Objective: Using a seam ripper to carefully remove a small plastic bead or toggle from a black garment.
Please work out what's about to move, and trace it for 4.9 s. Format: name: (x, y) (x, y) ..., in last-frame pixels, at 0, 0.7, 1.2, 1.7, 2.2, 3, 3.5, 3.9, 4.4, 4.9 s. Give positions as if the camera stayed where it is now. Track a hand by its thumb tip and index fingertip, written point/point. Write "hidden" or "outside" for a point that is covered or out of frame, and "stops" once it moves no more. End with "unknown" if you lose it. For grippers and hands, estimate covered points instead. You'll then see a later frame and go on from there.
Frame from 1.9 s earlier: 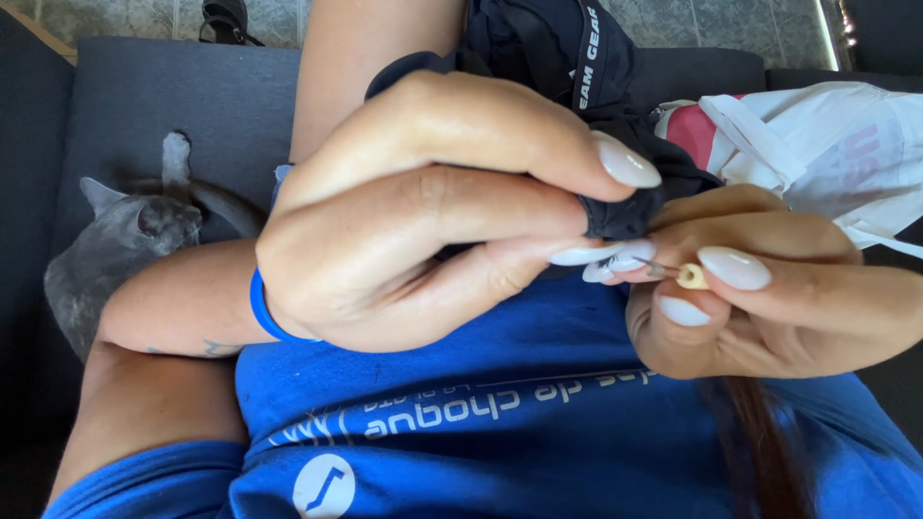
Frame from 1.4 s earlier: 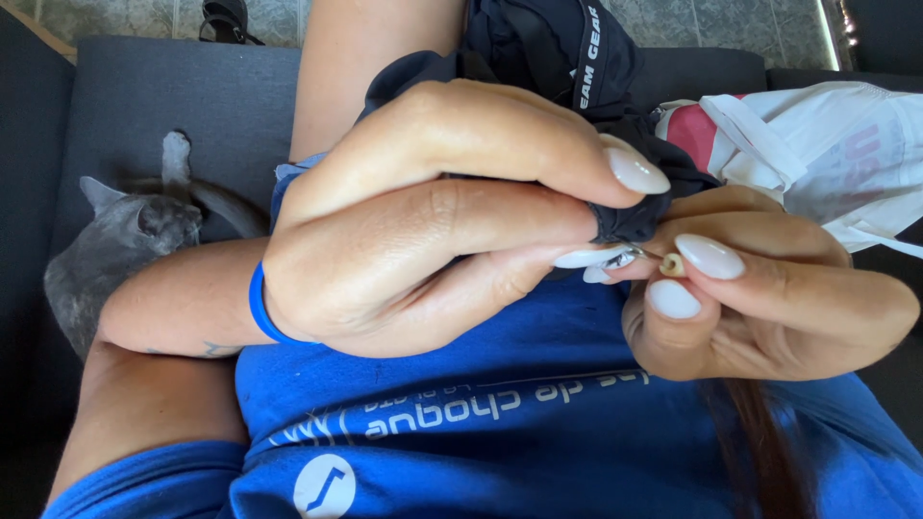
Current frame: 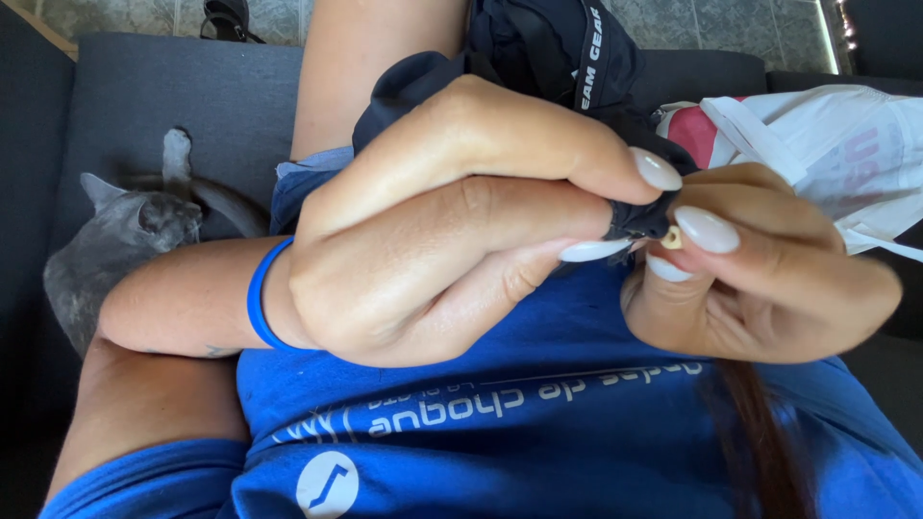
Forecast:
black garment with lettered waistband: (598, 115) (596, 115) (595, 114) (594, 115) (593, 119) (587, 120) (590, 120) (581, 120) (580, 120) (589, 110)
seam ripper with cream handle: (671, 238) (685, 245) (678, 244) (683, 247) (682, 251) (674, 251) (657, 258) (689, 271) (672, 264) (668, 253)
left hand: (551, 251)/(618, 201) (555, 251)/(619, 199) (541, 252)/(616, 203) (549, 255)/(615, 209) (557, 252)/(613, 212) (578, 242)/(619, 206) (595, 235)/(631, 187) (577, 239)/(617, 210) (576, 249)/(619, 214) (584, 234)/(623, 196)
right hand: (646, 225)/(709, 222) (682, 242)/(719, 208) (666, 243)/(715, 228) (666, 236)/(731, 226) (673, 243)/(734, 238) (653, 240)/(719, 240) (627, 235)/(700, 233) (684, 280)/(663, 250) (649, 252)/(709, 247) (656, 249)/(713, 249)

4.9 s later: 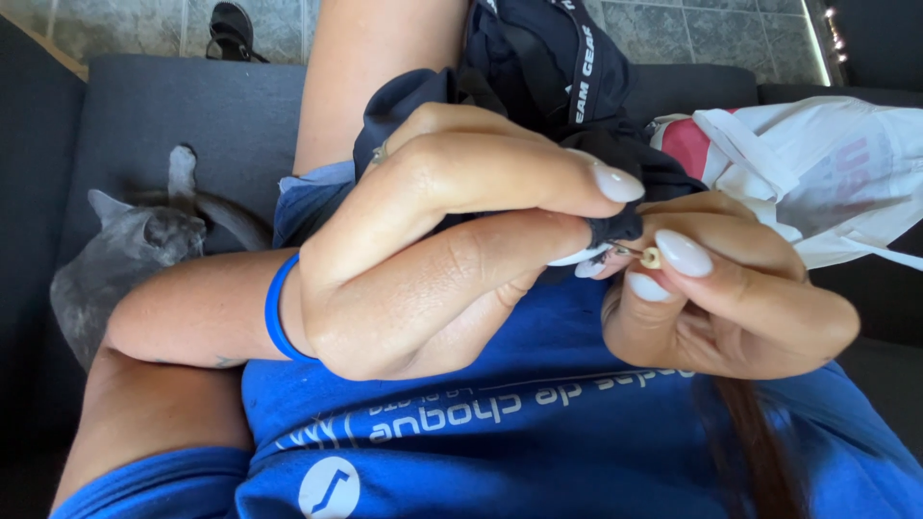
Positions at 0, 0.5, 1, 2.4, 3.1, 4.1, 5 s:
black garment with lettered waistband: (570, 127) (573, 120) (570, 125) (565, 121) (577, 117) (560, 136) (607, 126)
seam ripper with cream handle: (649, 258) (645, 255) (622, 248) (641, 254) (762, 212) (710, 207) (765, 206)
left hand: (564, 240)/(600, 205) (572, 244)/(615, 207) (596, 249)/(616, 207) (572, 235)/(604, 199) (553, 248)/(596, 210) (593, 219)/(571, 193) (579, 219)/(589, 214)
right hand: (639, 255)/(690, 254) (628, 257)/(683, 248) (605, 253)/(659, 250) (636, 256)/(680, 247) (749, 225)/(790, 185) (613, 191)/(627, 173) (653, 174)/(691, 176)

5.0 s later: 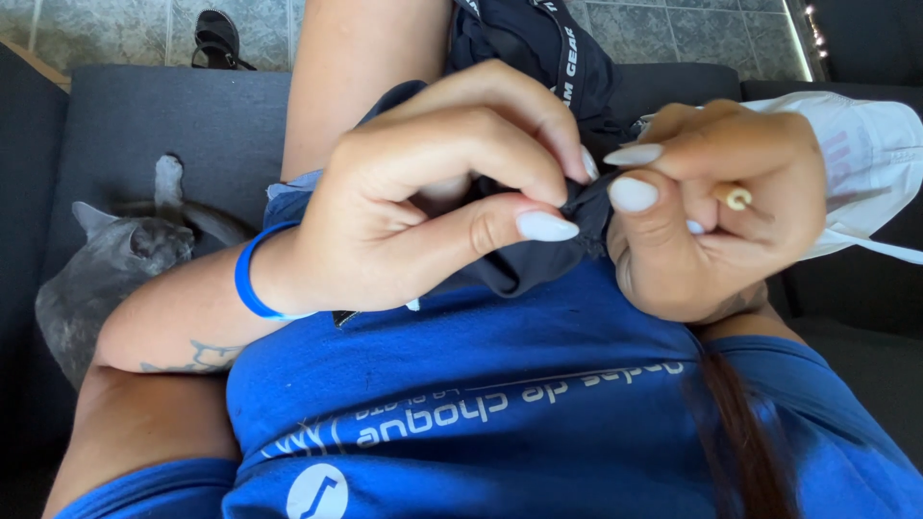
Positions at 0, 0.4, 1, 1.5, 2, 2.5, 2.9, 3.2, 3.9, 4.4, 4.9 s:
black garment with lettered waistband: (577, 123) (555, 98) (545, 131) (540, 135) (540, 135) (537, 134) (533, 136) stops
seam ripper with cream handle: (734, 198) (663, 158) (661, 259) (627, 269) (628, 270) (626, 266) (620, 266) (613, 265) (628, 265) (612, 262) (606, 260)
left hand: (549, 214)/(560, 209) (514, 209)/(549, 212) (507, 241)/(570, 214) (523, 257)/(582, 205) (528, 250)/(587, 196) (527, 252)/(578, 193) (531, 243)/(581, 191) (534, 251)/(589, 193) (530, 241)/(582, 179) (534, 236)/(583, 182) (544, 248)/(595, 193)
right hand: (625, 169)/(663, 170) (602, 172)/(613, 169) (638, 276)/(685, 196) (626, 281)/(670, 257) (615, 276)/(648, 243) (607, 276)/(648, 238) (615, 273)/(658, 245) (612, 274)/(665, 256) (612, 291)/(653, 242) (608, 273)/(650, 243) (607, 276)/(636, 243)

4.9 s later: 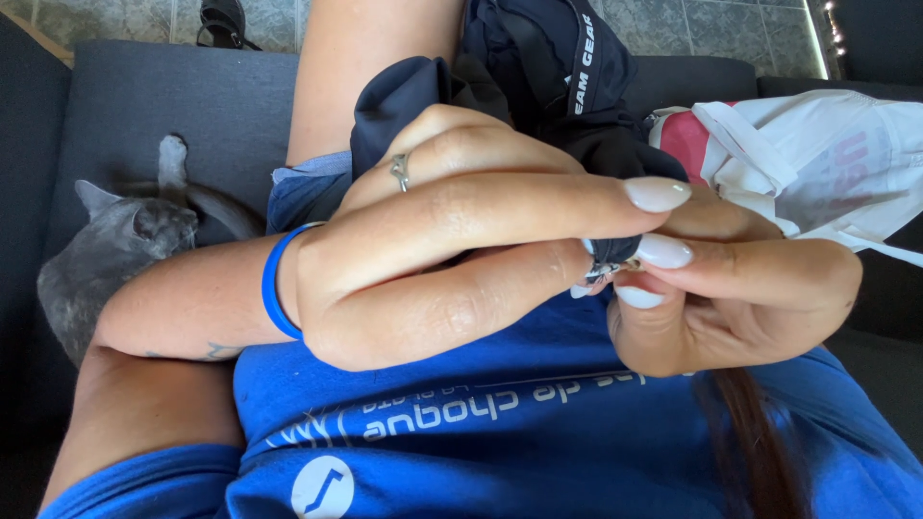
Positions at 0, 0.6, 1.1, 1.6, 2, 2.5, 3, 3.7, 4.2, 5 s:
seam ripper with cream handle: (632, 264) (623, 264) (641, 269) (657, 276) (640, 267) (634, 265) (644, 269) (634, 264) (632, 267) (699, 152)
left hand: (571, 251)/(632, 195) (575, 259)/(611, 224) (560, 244)/(614, 184) (568, 245)/(621, 189) (567, 251)/(623, 195) (570, 246)/(620, 198) (565, 251)/(619, 197) (563, 241)/(615, 195) (572, 249)/(628, 198) (528, 195)/(544, 190)
right hand: (631, 280)/(666, 247) (617, 277)/(667, 248) (633, 286)/(669, 255) (652, 317)/(677, 256) (637, 284)/(676, 252) (633, 289)/(664, 250) (638, 300)/(671, 252) (637, 283)/(660, 240) (630, 281)/(652, 239) (618, 181)/(605, 107)

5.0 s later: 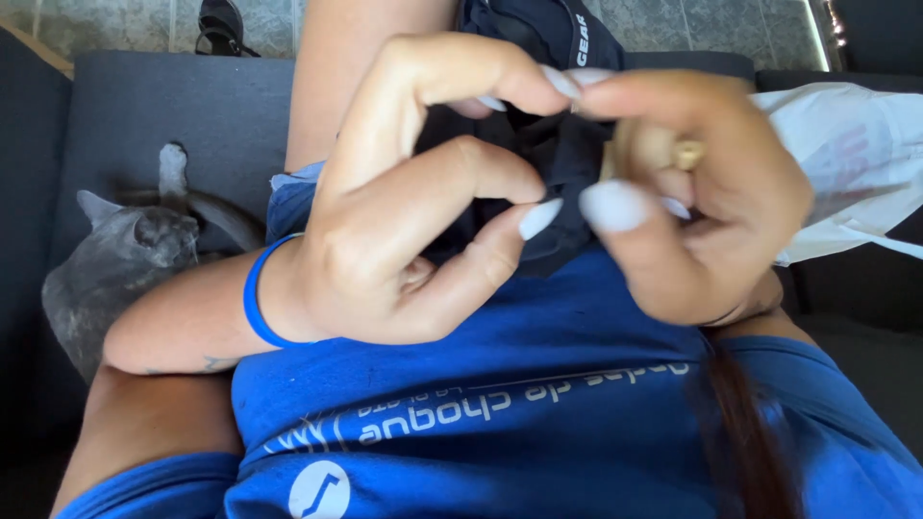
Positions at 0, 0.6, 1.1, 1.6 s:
black garment with lettered waistband: (541, 144) (550, 133) (547, 114) (574, 123)
seam ripper with cream handle: (688, 153) (690, 189) (686, 193) (739, 198)
left hand: (516, 199)/(535, 193) (535, 186)/(516, 177) (550, 183)/(563, 151) (558, 156)/(571, 151)
right hand: (609, 183)/(596, 110) (581, 176)/(602, 155) (589, 180)/(599, 159) (632, 158)/(657, 147)

